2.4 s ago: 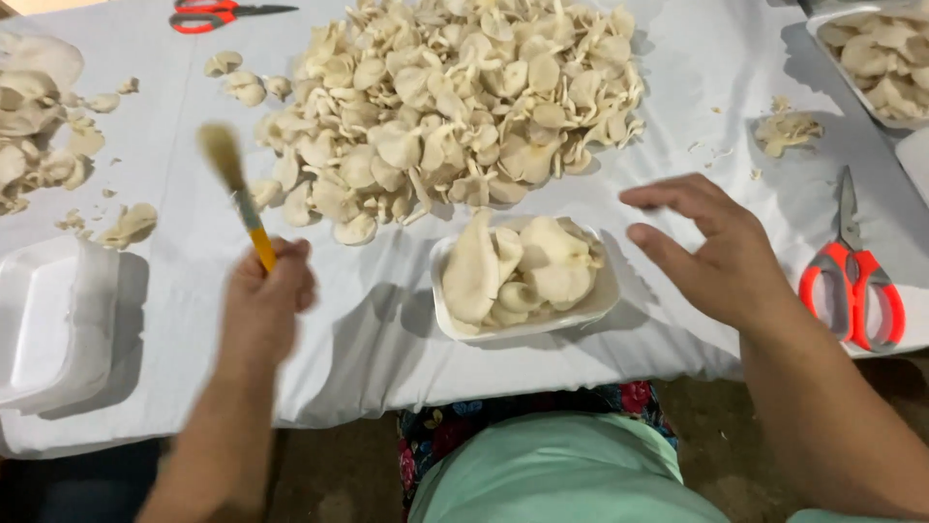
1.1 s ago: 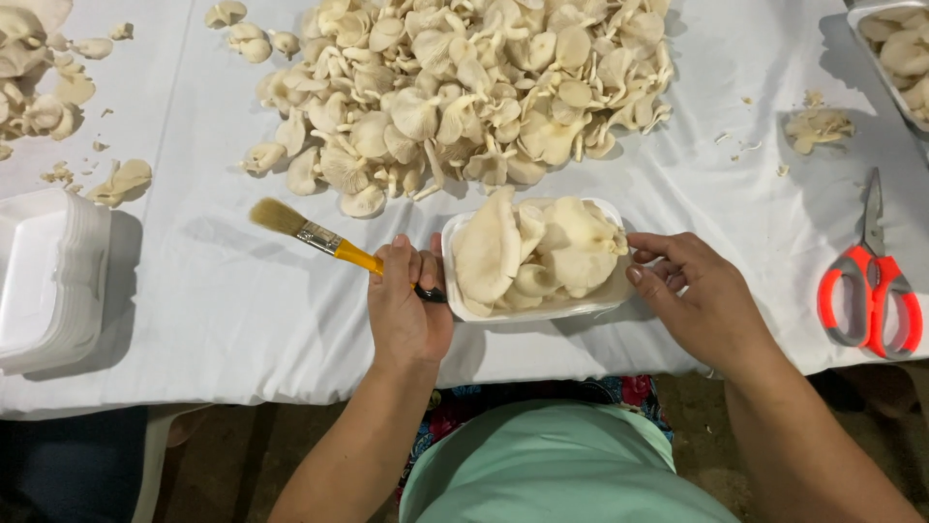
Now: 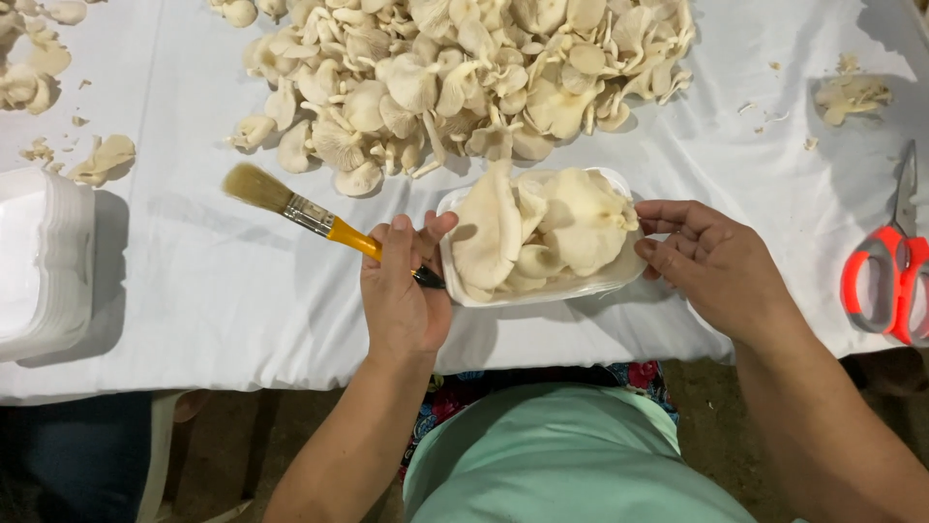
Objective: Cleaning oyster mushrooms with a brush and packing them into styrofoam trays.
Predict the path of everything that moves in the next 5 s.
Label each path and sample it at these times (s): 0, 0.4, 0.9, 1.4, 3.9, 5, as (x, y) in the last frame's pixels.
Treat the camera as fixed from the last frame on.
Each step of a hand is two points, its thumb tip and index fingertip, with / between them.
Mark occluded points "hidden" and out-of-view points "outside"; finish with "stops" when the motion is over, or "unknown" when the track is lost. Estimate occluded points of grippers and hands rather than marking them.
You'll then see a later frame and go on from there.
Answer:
yellow-handled paintbrush: (328, 225) (329, 222) (328, 222) (325, 218) (306, 117) (322, 185)
left hand: (399, 217)/(398, 263) (407, 217)/(401, 247) (404, 214)/(399, 247) (405, 210)/(404, 255) (377, 141)/(364, 175) (391, 210)/(379, 254)
right hand: (652, 244)/(636, 213) (645, 244)/(643, 199) (646, 245)/(636, 200) (640, 235)/(643, 193) unknown

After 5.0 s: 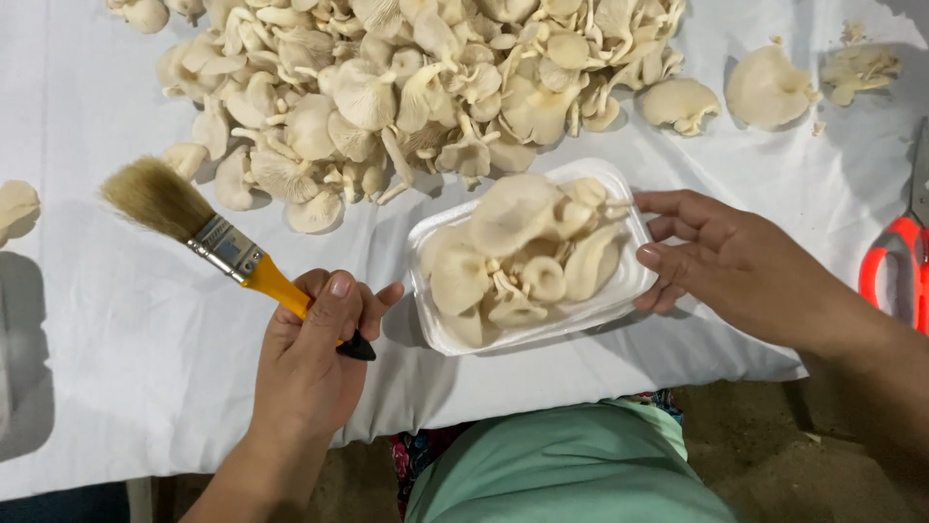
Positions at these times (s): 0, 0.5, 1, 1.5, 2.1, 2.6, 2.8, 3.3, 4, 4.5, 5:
yellow-handled paintbrush: (245, 263) (213, 253) (244, 250) (235, 240) (362, 287) (413, 314) (415, 317) (398, 327) (338, 372) (332, 368) (361, 382)
large round oyster mushroom: hidden hidden hidden hidden (505, 281) (506, 295) (509, 300) (515, 295) stops
small oyster mushroom cap: (679, 105) (679, 105) (679, 105) (679, 105) (679, 105) (679, 105) (679, 105) (679, 105) (679, 105) (669, 108) (621, 168)
left hand: (340, 280)/(332, 334) (323, 268)/(309, 322) (337, 266)/(336, 307) (331, 261)/(316, 307) (380, 310)/(367, 338) (388, 341)/(379, 361) (388, 343)/(372, 362) (376, 356)/(357, 380) (331, 401)/(318, 427) (329, 392)/(314, 419) (359, 398)/(352, 408)
right hand: (645, 254)/(625, 204) (811, 18)/(800, 4) unknown

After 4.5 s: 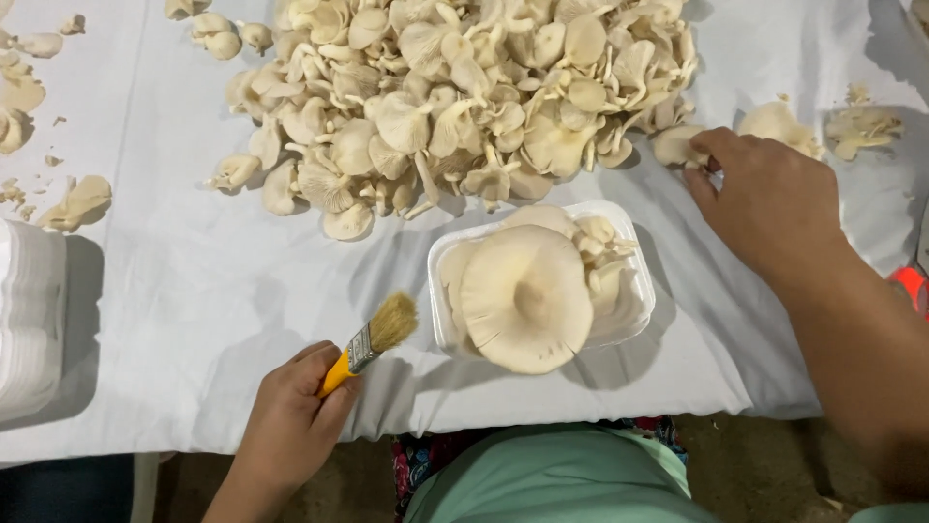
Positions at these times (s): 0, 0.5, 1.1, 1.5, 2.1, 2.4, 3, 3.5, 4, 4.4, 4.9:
yellow-handled paintbrush: (354, 357) (379, 373) (409, 401) (366, 393) (332, 387) (327, 388) (324, 390) (328, 391) (308, 384) (310, 347) (318, 346)
large round oyster mushroom: (525, 298) (525, 298) (525, 298) (525, 298) (525, 298) (525, 298) (525, 298) (525, 298) (525, 298) (529, 297) (533, 277)
small oyster mushroom cap: (681, 145) (633, 195) (592, 237) (597, 235) (597, 235) (597, 235) (597, 235) (597, 235) (597, 235) (597, 231) (610, 225)
medium fan-shaped oyster mushroom: (777, 128) (777, 128) (777, 128) (777, 128) (775, 137) (772, 141) (807, 114) (676, 272) (618, 310) (621, 306) (620, 302)
left hand: (349, 380)/(333, 403) (376, 388)/(369, 396) (402, 389)/(385, 405) (362, 399)/(356, 414) (330, 402)/(313, 421) (323, 405)/(309, 422) (323, 404)/(304, 427) (321, 408)/(309, 425) (355, 372)/(329, 417) (399, 339)/(380, 387) (406, 333)/(399, 382)
right hand: (693, 169)/(708, 148) (665, 227)/(670, 207) (637, 260)/(625, 228) (830, 140)/(825, 118) (795, 126)/(825, 108) (786, 138)/(810, 132) (815, 118)/(840, 117) (698, 271)/(684, 250) (623, 308)/(621, 271) (660, 317)/(651, 265) (663, 308)/(654, 264)

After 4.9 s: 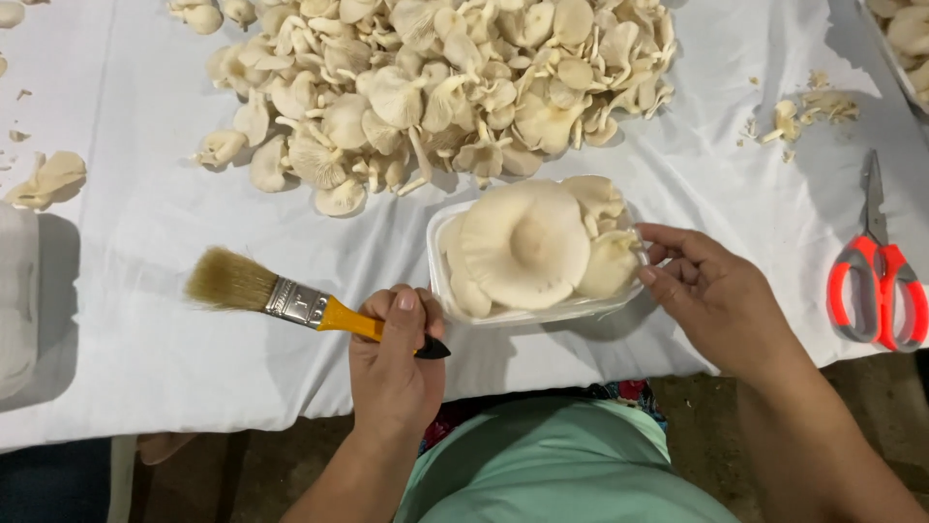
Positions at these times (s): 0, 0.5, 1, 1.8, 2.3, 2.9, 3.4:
yellow-handled paintbrush: (316, 309) (359, 325) (397, 343) (392, 341) (356, 336) (320, 353) (286, 199)
foam tray of mushrooms with round caps: (536, 254) (542, 250) (547, 248) (564, 236) (615, 116) outside hidden
large round oyster mushroom: (525, 244) (536, 242) (544, 241) (548, 218) (628, 79) hidden hidden
small oyster mushroom cap: (594, 200) (599, 192) (602, 186) (612, 165) (710, 48) hidden hidden
medium fan-shaped oyster mushroom: (610, 263) (626, 258) (637, 257) (652, 231) (723, 129) hidden hidden
left hand: (405, 297)/(397, 345) (445, 307)/(436, 349) (473, 325)/(484, 360) (471, 326)/(466, 366) (429, 324)/(406, 359) (384, 347)/(371, 381) (354, 200)/(326, 231)
right hand: (648, 272)/(638, 231) (652, 264)/(646, 225) (658, 257)/(650, 220) (683, 235)/(667, 199) (756, 132)/(731, 89) outside unknown

